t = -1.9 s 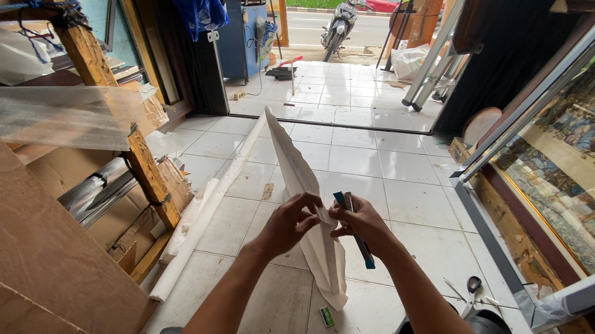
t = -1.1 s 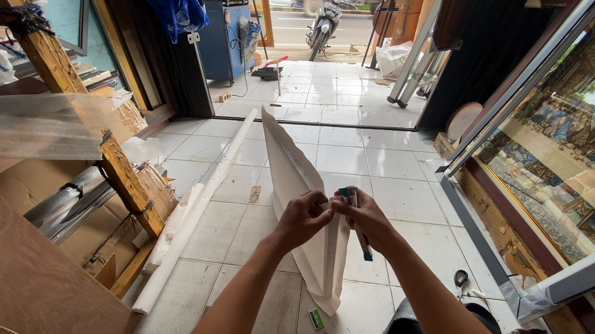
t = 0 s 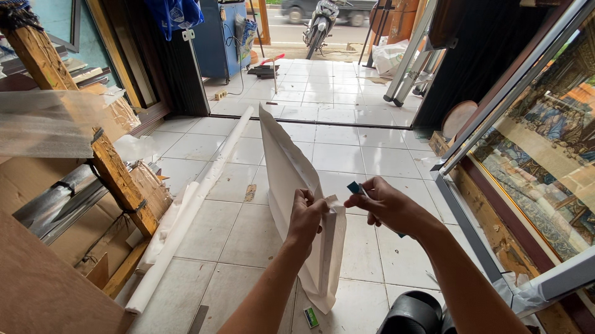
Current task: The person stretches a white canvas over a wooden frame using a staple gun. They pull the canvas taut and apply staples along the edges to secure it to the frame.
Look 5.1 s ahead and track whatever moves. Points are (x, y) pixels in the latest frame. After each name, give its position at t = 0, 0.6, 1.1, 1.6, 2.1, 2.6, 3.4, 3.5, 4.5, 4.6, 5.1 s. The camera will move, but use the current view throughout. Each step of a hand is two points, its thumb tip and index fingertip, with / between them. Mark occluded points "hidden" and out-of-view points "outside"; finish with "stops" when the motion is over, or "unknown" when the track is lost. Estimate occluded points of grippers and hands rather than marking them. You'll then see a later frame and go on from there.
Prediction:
blue and silver stapler: (377, 207) (359, 207) (373, 217) (373, 196) (378, 193) (360, 206) (368, 201) (368, 201) (372, 201) (368, 204) (339, 228)
left hand: (325, 207)/(314, 199) (327, 207)/(315, 198) (326, 207)/(313, 198) (326, 207)/(313, 198) (326, 206)/(313, 197) (326, 206)/(312, 197) (325, 195)/(316, 195) (331, 198)/(317, 195) (335, 202)/(318, 199) (333, 200)/(312, 199) (312, 229)/(299, 205)
right hand: (350, 195)/(359, 195) (341, 195)/(342, 214) (350, 194)/(356, 209) (387, 174)/(364, 195) (372, 210)/(368, 183) (348, 197)/(345, 198) (341, 208)/(343, 207) (338, 210)/(343, 206) (338, 210)/(345, 205) (338, 210)/(343, 209) (320, 199)/(316, 207)

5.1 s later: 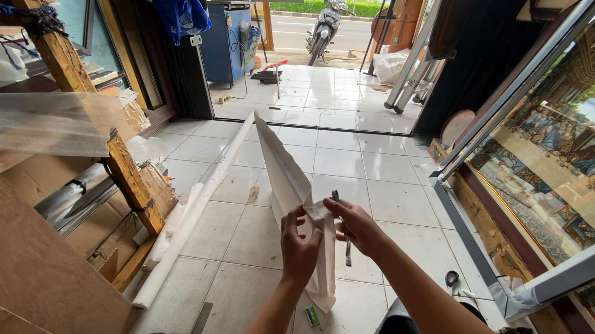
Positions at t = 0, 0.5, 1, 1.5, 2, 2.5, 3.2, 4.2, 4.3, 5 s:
white canvas on wooden frame: (295, 198) (298, 195) (301, 195) (297, 195) (295, 195) (322, 196) (343, 194) (336, 192) (332, 190) (302, 216)
blue and silver stapler: (343, 228) (341, 226) (344, 227) (344, 221) (332, 223) (330, 233) (347, 228) (325, 226) (320, 226) (282, 245)
left hand: (318, 228)/(305, 206) (314, 203)/(325, 202) (329, 204)/(331, 202) (336, 228)/(323, 215) (320, 223)/(317, 218) (315, 228)/(314, 215) (327, 220)/(327, 215) (313, 204)/(306, 201) (308, 201)/(301, 201) (257, 245)/(254, 249)
right hand: (326, 200)/(322, 208) (321, 205)/(325, 211) (335, 201)/(333, 205) (319, 207)/(329, 203) (314, 207)/(314, 213) (326, 208)/(331, 216) (335, 193)/(340, 212) (317, 195)/(320, 206) (310, 200)/(313, 205) (266, 241)/(272, 247)

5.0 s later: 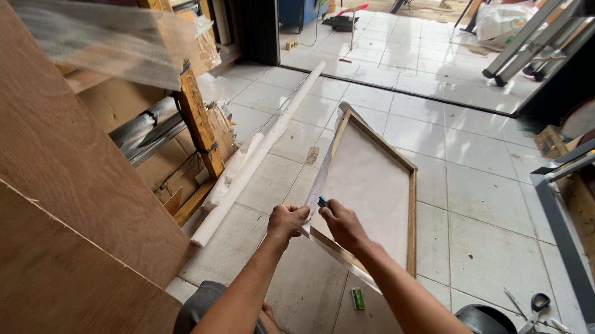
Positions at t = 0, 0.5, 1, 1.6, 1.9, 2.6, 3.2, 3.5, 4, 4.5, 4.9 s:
white canvas on wooden frame: (366, 190) (354, 198) (360, 205) (374, 216) (383, 212) stops
blue and silver stapler: (337, 217) (317, 231) (325, 246) (335, 255) (348, 261) (354, 271) (355, 269) (355, 268) (358, 258) (350, 281) (353, 275)
left hand: (311, 212)/(306, 215) (297, 217)/(297, 221) (309, 229)/(298, 227) (318, 248)/(313, 244) (324, 259)/(324, 254) (331, 275)/(329, 273) (336, 272)/(332, 275) (336, 274)/(334, 275) (331, 273)/(331, 273) (332, 273)/(331, 271) (326, 281)/(335, 275)
right hand: (321, 209)/(325, 216) (300, 241)/(303, 233) (303, 246)/(312, 231) (319, 266)/(325, 254) (336, 271)/(340, 258) (346, 275)/(346, 265) (346, 276)/(347, 264) (345, 274)/(348, 264) (347, 263)/(352, 251) (344, 279)/(349, 278) (348, 279)/(348, 272)

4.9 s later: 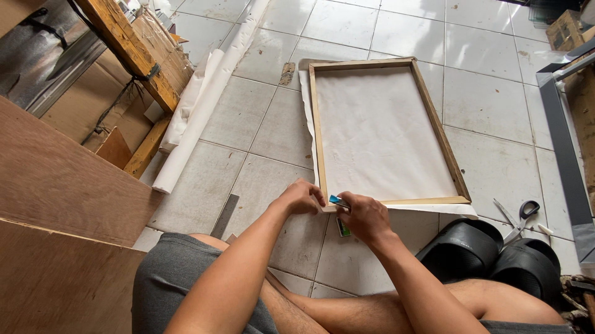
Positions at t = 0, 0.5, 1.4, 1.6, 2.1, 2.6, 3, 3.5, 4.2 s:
white canvas on wooden frame: (377, 131) (381, 131) (390, 116) (403, 85) (436, 64) (446, 64) (440, 67) (424, 66) (423, 65)
blue and silver stapler: (345, 204) (344, 207) (364, 161) (372, 154) (452, 105) (434, 147) (432, 142) (415, 136) (396, 139)
left hand: (315, 213)/(326, 205) (316, 205)/(321, 204) (329, 136)/(324, 131) (353, 111)/(338, 86) (387, 98)/(384, 88) (420, 121)/(410, 126) (418, 123)/(415, 114) (399, 132)/(389, 109) (385, 125)/(379, 116)
right hand: (339, 209)/(339, 201) (337, 212)/(341, 209) (343, 160)/(373, 178) (355, 137)/(362, 140) (434, 69)/(429, 100) (422, 107)/(425, 122) (432, 89)/(444, 114) (410, 91)/(426, 115) (380, 102)/(379, 114)

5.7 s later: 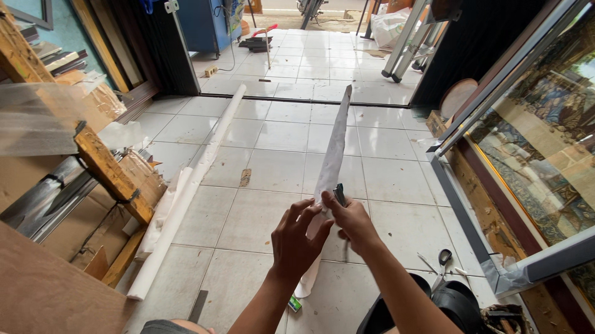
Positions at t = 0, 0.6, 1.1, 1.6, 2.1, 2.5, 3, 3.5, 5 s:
blue and silver stapler: (344, 215) (342, 210) (345, 211) (348, 199) (337, 209) (336, 208) (331, 208) (331, 210) (331, 199)
left hand: (330, 219)/(321, 207) (327, 225)/(321, 210) (325, 228)/(323, 202) (322, 228)/(319, 209) (324, 229)/(320, 210) (318, 224)/(318, 199) (320, 218)/(314, 202) (321, 219)/(314, 204) (313, 234)/(312, 210)
right hand: (323, 192)/(333, 210) (330, 208)/(337, 209) (329, 212)/(337, 208) (337, 192)/(332, 190) (330, 210)/(320, 193) (329, 209)/(318, 193) (326, 210)/(314, 190) (326, 212)/(313, 193) (327, 205)/(318, 205)

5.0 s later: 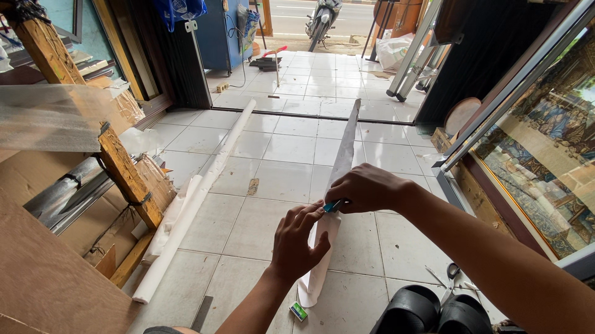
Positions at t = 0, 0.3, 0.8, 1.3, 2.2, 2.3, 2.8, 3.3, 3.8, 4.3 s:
white canvas on wooden frame: (337, 190) (337, 191) (338, 189) (336, 187) (335, 191) (334, 190) (335, 193) (338, 204) (348, 198) (312, 232)
blue and silver stapler: (342, 201) (340, 204) (353, 199) (353, 234) (349, 221) (346, 221) (354, 227) (345, 261) (366, 238) (368, 271)
left hand: (324, 234)/(324, 211) (325, 234)/(324, 210) (327, 233)/(326, 211) (329, 230)/(328, 210) (321, 235)/(324, 209) (322, 232)/(324, 210) (319, 230)/(323, 212) (319, 263)/(309, 233) (265, 259)/(263, 264) (262, 274)/(263, 271)
right hand: (339, 207)/(330, 206) (335, 213)/(328, 208) (333, 210)/(333, 194) (341, 225)/(337, 226) (342, 211)/(332, 202) (343, 205)/(332, 207) (333, 224)/(331, 211) (321, 238)/(333, 229) (371, 214)/(381, 235) (380, 248)/(376, 259)

